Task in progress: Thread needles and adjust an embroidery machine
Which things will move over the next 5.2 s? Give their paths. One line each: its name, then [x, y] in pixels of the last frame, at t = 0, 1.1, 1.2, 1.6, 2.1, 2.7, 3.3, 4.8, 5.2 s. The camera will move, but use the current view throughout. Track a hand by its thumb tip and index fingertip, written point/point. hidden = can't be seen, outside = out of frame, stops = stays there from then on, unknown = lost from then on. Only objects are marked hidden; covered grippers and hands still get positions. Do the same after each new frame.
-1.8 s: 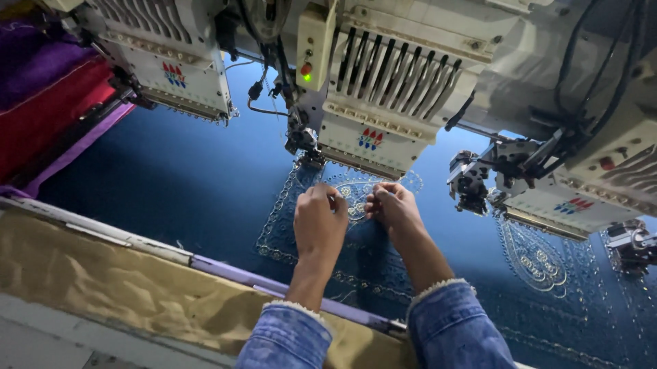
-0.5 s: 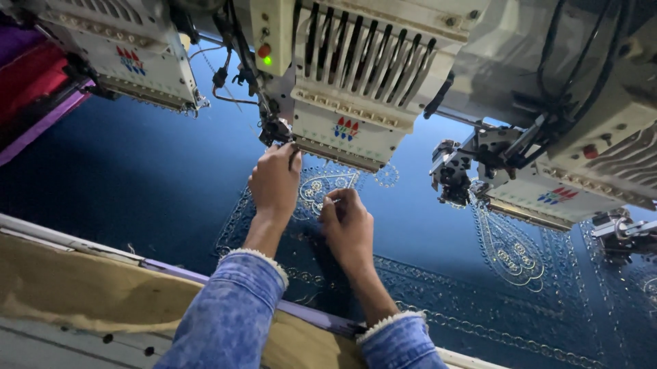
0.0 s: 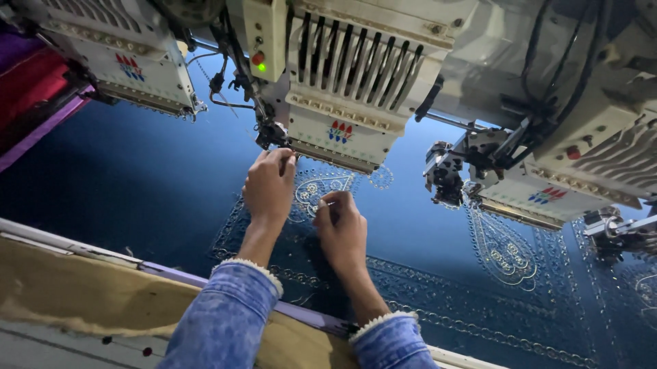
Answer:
thin pale embroidery thread: [321, 202] [327, 204] [326, 204] [317, 215] hidden hidden hidden [353, 182] [350, 187]
left hand: [290, 157]/[292, 156] [302, 155]/[307, 154] [308, 145]/[306, 145] [310, 221]/[308, 204] [322, 239]/[308, 212] [315, 235]/[306, 213] [293, 208]/[291, 208] [288, 209]/[293, 207] [286, 210]/[290, 208]
right hand: [319, 204]/[322, 201] [326, 207]/[327, 202] [324, 206]/[326, 203] [321, 217]/[323, 210] [330, 238]/[326, 223] [327, 243]/[322, 226] [324, 205]/[355, 181] [354, 179]/[355, 182] [352, 185]/[348, 188]

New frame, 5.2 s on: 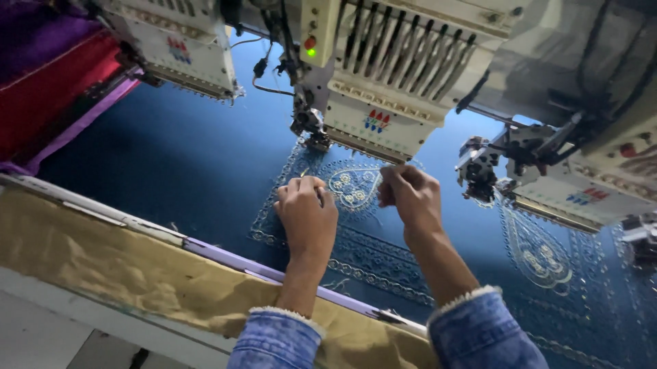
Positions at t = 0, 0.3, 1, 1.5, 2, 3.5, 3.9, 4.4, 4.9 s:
left hand: [320, 191]/[324, 190] [325, 199]/[332, 193] [376, 219]/[367, 229] [379, 234]/[377, 237] [361, 245]/[356, 259] [395, 228]/[394, 220] [409, 203]/[402, 208] [415, 279]/[412, 286] [443, 262]/[429, 246]
right hand: [386, 170]/[381, 174] [417, 156]/[401, 153] [418, 266]/[411, 229] [431, 271]/[422, 232] [436, 291]/[426, 250] [460, 367]/[450, 309] [469, 367]/[450, 312] outside/[494, 361] outside/[606, 355]

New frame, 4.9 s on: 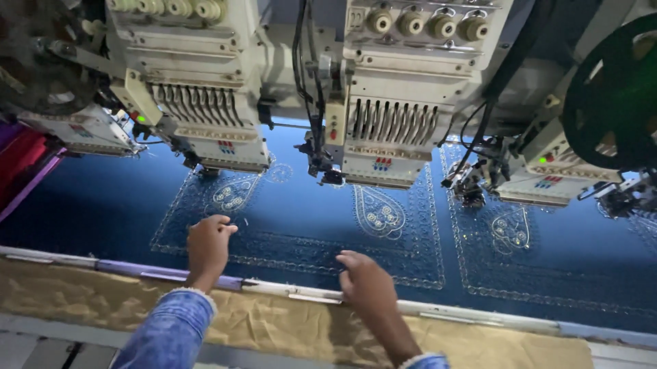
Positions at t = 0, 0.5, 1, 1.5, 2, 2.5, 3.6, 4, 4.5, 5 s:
left hand: [234, 226]/[229, 218] [228, 215]/[224, 218] [218, 205]/[223, 218] [225, 218]/[226, 219] [251, 218]/[252, 225] [362, 242]/[366, 242] [402, 224]/[405, 225] [405, 229]/[404, 228] [380, 278]/[397, 269] [390, 268]/[394, 262]
right hand: [347, 272]/[337, 258] [270, 264]/[269, 236] [260, 265]/[263, 233] [261, 269]/[262, 237] [263, 273]/[260, 240] [398, 267]/[402, 245] [420, 264]/[435, 237] [418, 264]/[429, 247] [426, 282]/[435, 261] [440, 294]/[446, 304]

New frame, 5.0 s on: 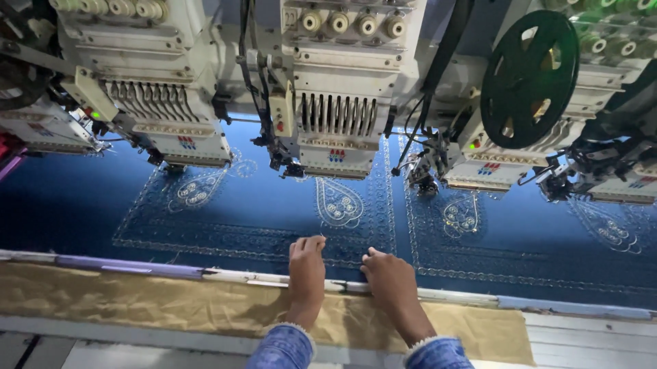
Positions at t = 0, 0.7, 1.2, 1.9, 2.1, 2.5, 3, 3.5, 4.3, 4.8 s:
left hand: [320, 244]/[324, 239] [313, 245]/[315, 240] [322, 252]/[327, 243] [502, 265]/[495, 262] [514, 254]/[508, 254] [515, 256]/[507, 251] [530, 264]/[517, 242] [520, 266]/[521, 263] [362, 277]/[356, 285] [371, 283]/[361, 290]
right hand: [364, 266]/[371, 275] [361, 273]/[365, 270] [384, 285]/[380, 282] [558, 295]/[549, 283] [557, 294]/[557, 292] [551, 289]/[561, 293] [553, 285]/[560, 293] [555, 290]/[561, 292] [547, 298]/[551, 299] [535, 290]/[533, 293]

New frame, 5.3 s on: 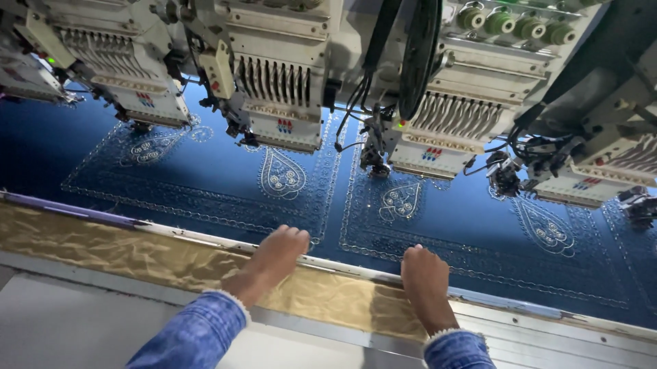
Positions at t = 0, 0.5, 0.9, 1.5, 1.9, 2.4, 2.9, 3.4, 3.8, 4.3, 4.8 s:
left hand: [293, 255]/[299, 251] [310, 245]/[301, 246] [318, 239]/[314, 238] [353, 265]/[355, 266] [353, 276]/[355, 266] [331, 257]/[331, 251] [272, 242]/[268, 256] [298, 259]/[296, 260] [318, 244]/[309, 254] [302, 255]/[305, 257] [330, 246]/[319, 263]
right hand: [412, 252]/[411, 267] [417, 251]/[416, 266] [415, 254]/[414, 268] [381, 283]/[381, 297] [388, 309]/[384, 296] [390, 316]/[381, 286] [370, 305]/[375, 279] [373, 305]/[376, 274] [371, 304]/[375, 275] [377, 301]/[379, 302] [385, 304]/[390, 306]

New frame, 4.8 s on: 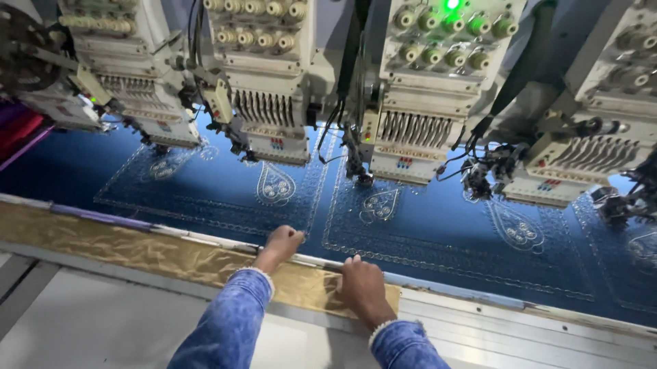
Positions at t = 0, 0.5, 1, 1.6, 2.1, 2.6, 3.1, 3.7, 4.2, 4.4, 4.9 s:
thin pale embroidery thread: hidden hidden hidden hidden [221, 202] [222, 202] [222, 196] [196, 211] [136, 336] outside outside
left hand: [303, 233]/[292, 245] [274, 236]/[271, 243] [177, 218]/[189, 223] [159, 208]/[162, 208] [214, 207]/[215, 208] [217, 201]/[214, 202] [217, 180]/[216, 184] [193, 211]/[201, 215] [124, 340]/[133, 343] outside outside
right hand: [344, 277]/[348, 278] [332, 287]/[336, 289] [210, 236]/[208, 232] [190, 214]/[201, 224] [220, 211]/[223, 214] [222, 207]/[223, 209] [222, 206]/[223, 208] [193, 214]/[195, 213] [140, 340]/[145, 340] outside outside

